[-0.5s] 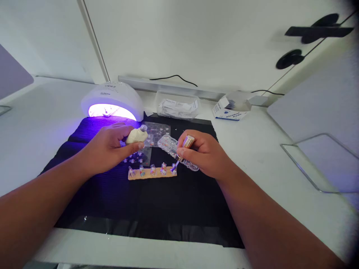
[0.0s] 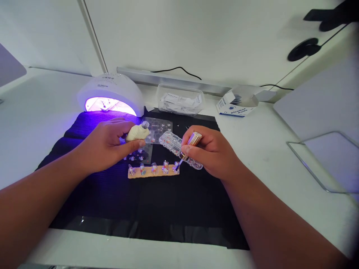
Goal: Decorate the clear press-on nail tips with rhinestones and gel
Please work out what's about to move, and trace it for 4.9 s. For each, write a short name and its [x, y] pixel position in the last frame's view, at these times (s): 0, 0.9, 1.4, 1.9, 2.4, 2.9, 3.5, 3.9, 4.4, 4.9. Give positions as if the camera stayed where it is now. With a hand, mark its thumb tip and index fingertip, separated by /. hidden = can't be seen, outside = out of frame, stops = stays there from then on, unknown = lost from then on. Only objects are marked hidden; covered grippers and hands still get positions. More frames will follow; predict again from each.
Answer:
cream gel polish bottle: [138, 133] [139, 136] [143, 148] [147, 153] [146, 152] [140, 140] stops
gold cap with gel brush: [192, 143] [200, 135] [208, 129] [191, 141] [203, 132] [192, 144] [194, 145] [196, 139] [194, 139] [192, 140]
left hand: [142, 141]/[131, 144] [143, 143]/[131, 147] [148, 155]/[137, 157] [150, 160]/[142, 161] [149, 159]/[140, 160] [144, 147]/[128, 150] stops
right hand: [180, 147]/[186, 150] [191, 133]/[194, 135] [206, 126]/[199, 128] [180, 140]/[179, 139] [200, 124]/[195, 129] [184, 144]/[186, 148] [186, 145]/[189, 149] [189, 138]/[191, 141] [187, 137]/[190, 141] [185, 138]/[187, 142]

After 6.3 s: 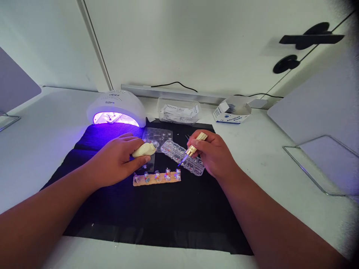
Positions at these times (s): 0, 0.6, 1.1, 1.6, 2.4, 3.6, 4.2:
cream gel polish bottle: [145, 150] [147, 153] [148, 156] [151, 160] [148, 156] stops
gold cap with gel brush: [196, 144] [195, 142] [195, 143] [175, 155] [190, 157] [194, 151] [190, 150]
left hand: [148, 156]/[133, 159] [150, 159]/[139, 162] [152, 162]/[142, 164] [154, 167]/[144, 167] [152, 163]/[142, 165] stops
right hand: [188, 141]/[190, 145] [189, 140]/[187, 138] [189, 142]/[188, 139] [168, 159]/[166, 155] [181, 159]/[188, 166] [187, 149]/[189, 155] [182, 149]/[187, 155]

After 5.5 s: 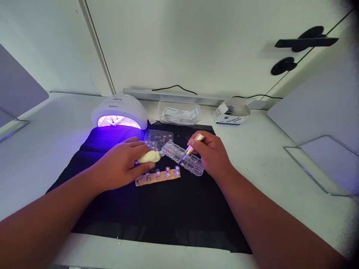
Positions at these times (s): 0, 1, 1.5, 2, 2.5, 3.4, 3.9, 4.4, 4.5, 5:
gold cap with gel brush: [194, 145] [193, 142] [176, 154] [192, 145] [182, 156] [185, 153] [184, 152] stops
right hand: [188, 141]/[192, 148] [191, 137]/[188, 140] [167, 159]/[164, 153] [188, 141]/[185, 145] [174, 157]/[176, 162] [180, 152]/[178, 156] [178, 152]/[178, 157] [176, 152]/[178, 158] stops

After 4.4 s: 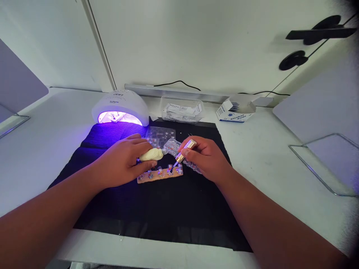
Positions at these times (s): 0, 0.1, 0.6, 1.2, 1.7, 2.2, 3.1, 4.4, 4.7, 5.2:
gold cap with gel brush: [186, 151] [185, 148] [184, 150] [187, 145] [188, 145] [188, 145] [195, 140] [189, 153] [187, 149] [185, 150]
right hand: [178, 150]/[180, 155] [178, 147]/[180, 152] [178, 148]/[180, 154] [181, 144]/[182, 149] [181, 142]/[183, 148] [183, 142]/[183, 147] [192, 136]/[187, 138] [181, 150]/[183, 157] [180, 148]/[183, 155] [179, 147]/[183, 155]

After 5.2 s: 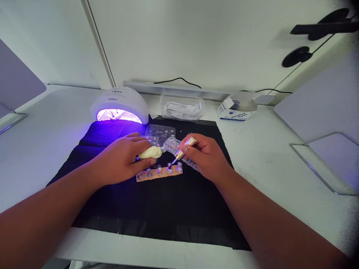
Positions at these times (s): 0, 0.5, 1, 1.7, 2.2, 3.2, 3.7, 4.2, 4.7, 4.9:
cream gel polish bottle: [151, 152] [151, 153] [151, 153] [151, 153] [150, 153] [151, 155] [151, 154] [152, 156] [147, 145] [146, 144]
gold cap with gel brush: [185, 148] [184, 151] [187, 150] [186, 149] [197, 138] [195, 139] [193, 140] [180, 147] [185, 150] [180, 156]
left hand: [154, 159]/[144, 160] [155, 158]/[144, 160] [154, 159]/[143, 161] [154, 158]/[142, 160] [154, 159]/[143, 161] [155, 160]/[144, 162] [155, 160]/[143, 162] [156, 161]/[146, 163] [150, 150]/[138, 154] [150, 149]/[136, 153]
right hand: [179, 145]/[183, 154] [178, 149]/[180, 157] [181, 148]/[183, 155] [178, 147]/[181, 153] [194, 133]/[191, 138] [194, 134]/[189, 136] [189, 137]/[185, 139] [173, 150]/[170, 146] [182, 149]/[177, 149] [176, 158]/[171, 158]

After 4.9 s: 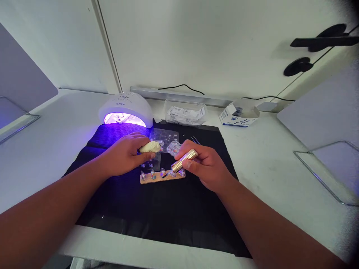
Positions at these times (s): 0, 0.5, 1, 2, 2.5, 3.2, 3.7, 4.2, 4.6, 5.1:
cream gel polish bottle: [151, 147] [150, 146] [150, 147] [150, 147] [151, 147] [151, 147] [151, 147] [151, 148] [153, 153] [154, 155]
gold cap with gel brush: [184, 160] [184, 160] [181, 158] [186, 155] [187, 153] [181, 154] [180, 155] [194, 145] [200, 140] [194, 143]
left hand: [154, 152]/[141, 155] [153, 151]/[140, 155] [153, 152]/[140, 155] [153, 152]/[140, 154] [154, 153]/[140, 155] [154, 152]/[141, 155] [154, 153]/[141, 155] [154, 153]/[142, 156] [157, 159]/[144, 160] [158, 161]/[145, 162]
right hand: [180, 162]/[175, 162] [180, 159]/[177, 160] [175, 157]/[173, 159] [181, 153]/[178, 156] [181, 151]/[179, 153] [176, 151]/[173, 153] [175, 155]/[173, 156] [190, 144]/[186, 144] [196, 138]/[193, 138] [189, 141]/[187, 141]

